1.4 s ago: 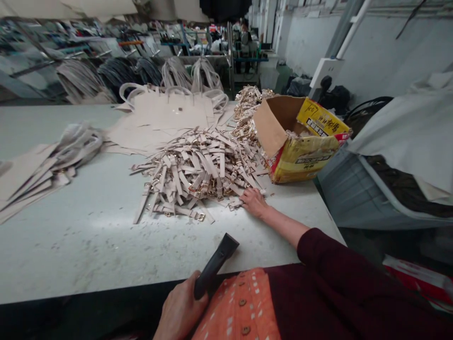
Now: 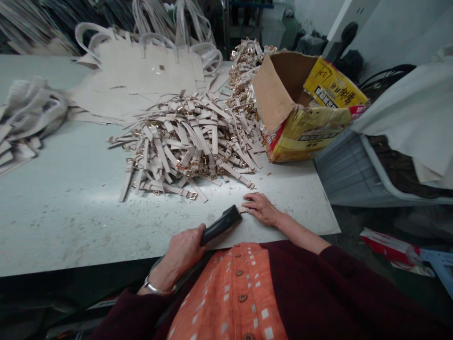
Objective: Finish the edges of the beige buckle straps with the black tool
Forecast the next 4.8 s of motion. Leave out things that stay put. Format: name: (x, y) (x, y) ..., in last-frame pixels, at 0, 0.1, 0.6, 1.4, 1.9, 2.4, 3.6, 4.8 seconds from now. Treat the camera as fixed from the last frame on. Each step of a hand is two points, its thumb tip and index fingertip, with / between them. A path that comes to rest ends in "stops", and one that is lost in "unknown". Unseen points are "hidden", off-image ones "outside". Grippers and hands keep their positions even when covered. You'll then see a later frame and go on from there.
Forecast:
black handheld tool: (221, 225) (222, 224) (225, 224) (210, 224) (218, 233) (219, 228) (225, 223) (208, 229)
beige buckle strap: (245, 210) (246, 209) (247, 209) (247, 210) (248, 217) (248, 217) (253, 215) (272, 190)
left hand: (203, 245)/(205, 235) (203, 246)/(205, 236) (207, 247)/(207, 237) (193, 251)/(195, 240) (199, 257)/(202, 247) (200, 252)/(202, 242) (207, 246)/(209, 236) (194, 256)/(194, 246)
right hand: (248, 211)/(242, 207) (249, 211)/(242, 206) (250, 210)/(243, 206) (249, 212)/(245, 211) (245, 218)/(244, 218) (245, 216)/(245, 218) (249, 219)/(245, 214) (274, 195)/(271, 186)

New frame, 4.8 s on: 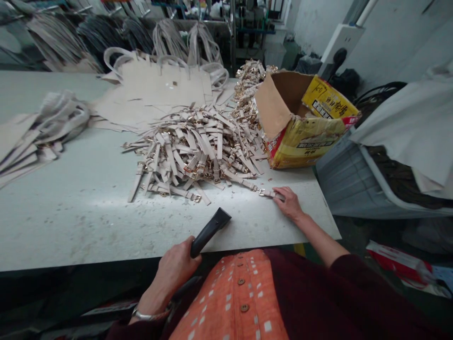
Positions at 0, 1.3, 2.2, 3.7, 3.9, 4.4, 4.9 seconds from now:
black handheld tool: (210, 230) (216, 236) (214, 224) (227, 229) (213, 226) (217, 231) (219, 235)
beige buckle strap: (273, 195) (281, 189) stops
beige buckle strap: (241, 180) (244, 217) (244, 215) (249, 216) (245, 217) (244, 215) (249, 222)
left hand: (196, 256)/(196, 247) (199, 263)/(199, 256) (199, 249)/(198, 241) (207, 252)/(210, 241) (197, 251)/(199, 241) (197, 255)/(199, 245) (198, 258)/(201, 248)
right hand: (275, 199)/(272, 191) (249, 215)/(243, 210) (248, 220)/(242, 215) (244, 220)/(241, 218) (245, 221)/(241, 213) (243, 220)/(242, 215) (246, 223)/(244, 225)

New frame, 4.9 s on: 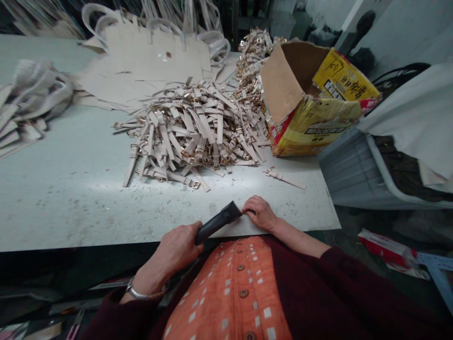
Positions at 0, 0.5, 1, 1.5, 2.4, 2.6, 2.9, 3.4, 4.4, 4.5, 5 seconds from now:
black handheld tool: (218, 222) (228, 218) (229, 220) (210, 212) (194, 223) (193, 225) (196, 226) (194, 228) (200, 221) (198, 222) (205, 232)
beige buckle strap: (248, 211) (251, 208) (249, 207) (241, 211) (234, 214) (234, 213) (230, 214) (227, 215) (230, 213) (232, 213) (233, 215)
left hand: (196, 244)/(200, 235) (208, 239)/(208, 230) (207, 241)/(208, 233) (194, 237)/(194, 229) (182, 251)/(182, 246) (181, 252)/(181, 246) (182, 253)/(184, 246) (182, 255)/(183, 250) (186, 247)/(187, 241) (184, 248)/(185, 242) (186, 256)/(189, 246)
right hand: (245, 211)/(243, 213) (247, 211)/(246, 211) (249, 212)/(245, 208) (248, 213)/(241, 202) (229, 217)/(223, 214) (229, 216)/(222, 213) (232, 217)/(228, 212) (227, 216)/(220, 213) (235, 213)/(235, 212) (238, 211)/(237, 212) (239, 216)/(235, 215)

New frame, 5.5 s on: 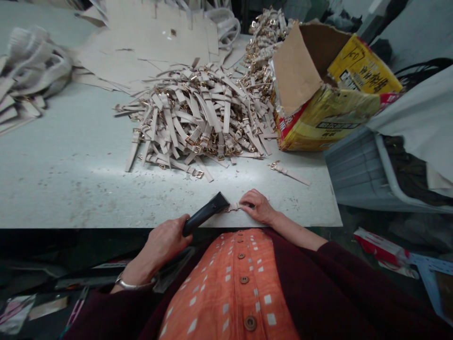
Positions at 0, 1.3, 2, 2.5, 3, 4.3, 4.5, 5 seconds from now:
black handheld tool: (206, 212) (204, 212) (202, 214) (212, 211) (215, 211) (211, 213) (212, 213) (216, 211)
beige buckle strap: (239, 207) (287, 177) stops
beige buckle strap: (250, 155) (251, 156) (244, 195) (244, 197) stops
left hand: (190, 234)/(191, 227) (190, 236)/(191, 230) (188, 237)/(189, 230) (193, 231)/(196, 223) stops
right hand: (242, 208)/(240, 206) (257, 167)/(251, 158) (252, 203)/(242, 203) (238, 201)/(237, 194) (241, 201)/(236, 198) (237, 205)/(232, 200) (239, 205)/(235, 202) (242, 203)/(237, 200)

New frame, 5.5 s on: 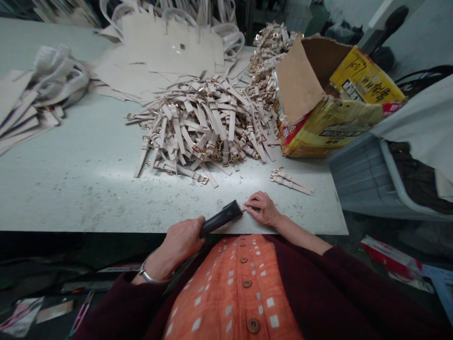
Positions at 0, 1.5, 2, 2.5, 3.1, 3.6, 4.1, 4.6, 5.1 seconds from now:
black handheld tool: (222, 218) (217, 209) (234, 213) (234, 211) (210, 214) (211, 223) (207, 222) (205, 220) (207, 224)
beige buckle strap: (249, 208) (253, 204) (265, 200) (270, 202) (301, 182) (284, 188) stops
small bunch of beige buckle straps: hidden hidden hidden hidden hidden hidden (267, 143) (242, 185) (239, 185)
left hand: (199, 237)/(202, 230) (202, 232)/(203, 223) (213, 230)/(216, 222) (212, 230)/(215, 221) (194, 236)/(197, 226) (193, 246)/(198, 239) (189, 246)/(194, 238) (189, 245)/(192, 237) (191, 248)/(194, 242)
right hand: (248, 210)/(245, 206) (252, 209)/(248, 200) (256, 210)/(249, 196) (251, 209)/(248, 193) (290, 185)/(287, 176) (251, 147)/(265, 138) (264, 146)/(263, 138) (256, 200)/(247, 178) (237, 195)/(228, 196)

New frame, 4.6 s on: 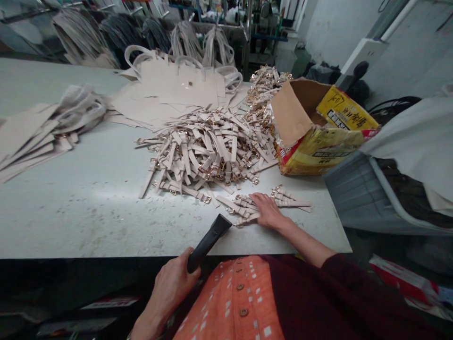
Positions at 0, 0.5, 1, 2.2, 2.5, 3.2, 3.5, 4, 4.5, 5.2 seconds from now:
black handheld tool: (209, 241) (211, 244) (212, 250) (238, 246) (224, 249) (237, 247) (234, 248) (229, 250) (222, 253) (221, 255)
beige buckle strap: (248, 219) (249, 225) (250, 226) (262, 237) (259, 237) (262, 238) (259, 235) (258, 236) (253, 234) (254, 235)
left hand: (193, 268)/(196, 259) (195, 271)/(197, 265) (196, 278)/(199, 273) (216, 264)/(219, 256) (201, 271)/(204, 260) (220, 267)/(220, 258) (213, 269)/(215, 259) (208, 272)/(211, 262) (204, 278)/(206, 266) (203, 281)/(206, 271)
right hand: (258, 218)/(249, 197) (240, 214)/(231, 215) (257, 224)/(248, 215) (261, 239)/(258, 237) (261, 238)/(258, 235) (260, 238)/(259, 240) (260, 236)/(260, 238) (258, 240)/(259, 238) (256, 238)/(251, 233) (255, 238)/(251, 235)

